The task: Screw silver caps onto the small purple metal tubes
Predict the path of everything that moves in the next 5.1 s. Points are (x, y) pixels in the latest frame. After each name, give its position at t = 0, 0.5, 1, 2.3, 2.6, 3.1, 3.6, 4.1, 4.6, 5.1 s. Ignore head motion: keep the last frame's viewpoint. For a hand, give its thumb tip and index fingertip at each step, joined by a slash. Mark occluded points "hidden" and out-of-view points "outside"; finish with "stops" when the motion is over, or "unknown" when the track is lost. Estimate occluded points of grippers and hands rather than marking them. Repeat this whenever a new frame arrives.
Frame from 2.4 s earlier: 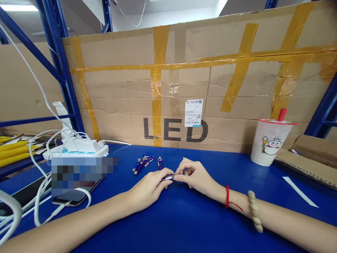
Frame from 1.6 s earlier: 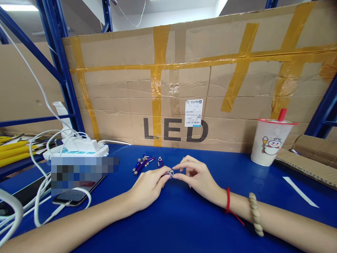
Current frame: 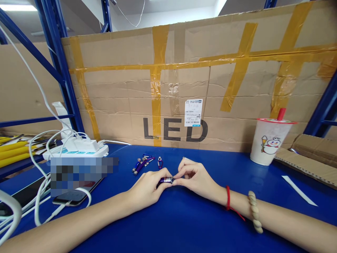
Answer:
small purple metal tube with silver cap: (166, 180) (166, 180) (167, 178) (170, 177) (169, 178) (167, 180) (166, 180) (167, 178) (161, 166) (168, 172)
left hand: (171, 181)/(172, 183) (172, 182)/(172, 182) (171, 179)/(173, 179) (169, 177)/(168, 186) (169, 179)/(170, 185) (169, 181)/(172, 183) (169, 181)/(169, 183) (169, 180)/(171, 181) (164, 166)/(166, 167) (168, 172)/(171, 176)
right hand: (172, 182)/(174, 180) (170, 179)/(175, 180) (172, 178)/(178, 178) (173, 176)/(173, 176) (171, 178)/(175, 178) (170, 181)/(176, 182) (170, 179)/(176, 182) (170, 176)/(178, 180) (176, 163)/(173, 166) (172, 173)/(170, 168)

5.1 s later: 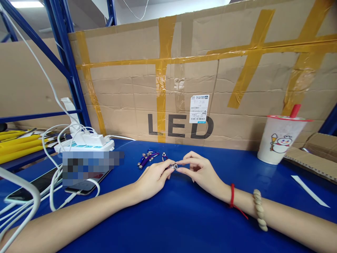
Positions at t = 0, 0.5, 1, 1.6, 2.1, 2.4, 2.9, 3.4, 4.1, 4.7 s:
small purple metal tube with silver cap: (173, 167) (174, 172) (171, 174) (172, 170) (173, 167) (174, 169) (173, 172) stops
left hand: (173, 167)/(176, 171) (174, 173)/(173, 176) (175, 175)/(173, 178) (174, 171)/(177, 170) (171, 168)/(176, 169) (173, 170)/(175, 174) (173, 173)/(174, 176) stops
right hand: (177, 168)/(175, 163) (177, 173)/(178, 173) (175, 173)/(181, 177) (176, 169)/(182, 173) (177, 169)/(178, 166) (176, 171)/(177, 169) (176, 174)/(178, 172) stops

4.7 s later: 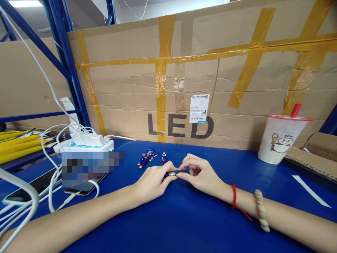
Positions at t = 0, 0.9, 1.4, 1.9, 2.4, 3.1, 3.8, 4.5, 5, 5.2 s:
left hand: (175, 175)/(174, 176) (175, 171)/(176, 170) (174, 171)/(178, 171) (173, 171)/(179, 171) (173, 170)/(175, 175) (175, 179)/(178, 179) (174, 173)/(177, 173) (173, 169)/(175, 173) (175, 177)/(174, 178) (175, 177)/(175, 176)
right hand: (177, 173)/(180, 172) (177, 169)/(178, 167) (178, 168)/(180, 171) (175, 169)/(181, 174) (176, 170)/(178, 169) (176, 176)/(188, 180) (174, 170)/(183, 175) (178, 169)/(176, 168) (175, 174)/(180, 179) (175, 175)/(182, 181)

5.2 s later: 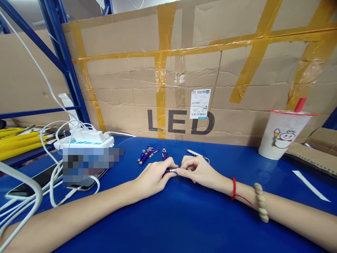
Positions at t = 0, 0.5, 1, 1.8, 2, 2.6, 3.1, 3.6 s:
small purple metal tube with silver cap: (171, 170) (170, 166) stops
left hand: (175, 172)/(176, 172) (177, 165)/(176, 166) (178, 166)/(178, 162) (177, 165)/(175, 163) (176, 163)/(175, 162) (174, 164)/(175, 163) stops
right hand: (175, 170)/(182, 176) (179, 163)/(182, 169) (179, 166)/(181, 167) (179, 163)/(178, 162) (179, 165)/(177, 161) (176, 165)/(177, 164) stops

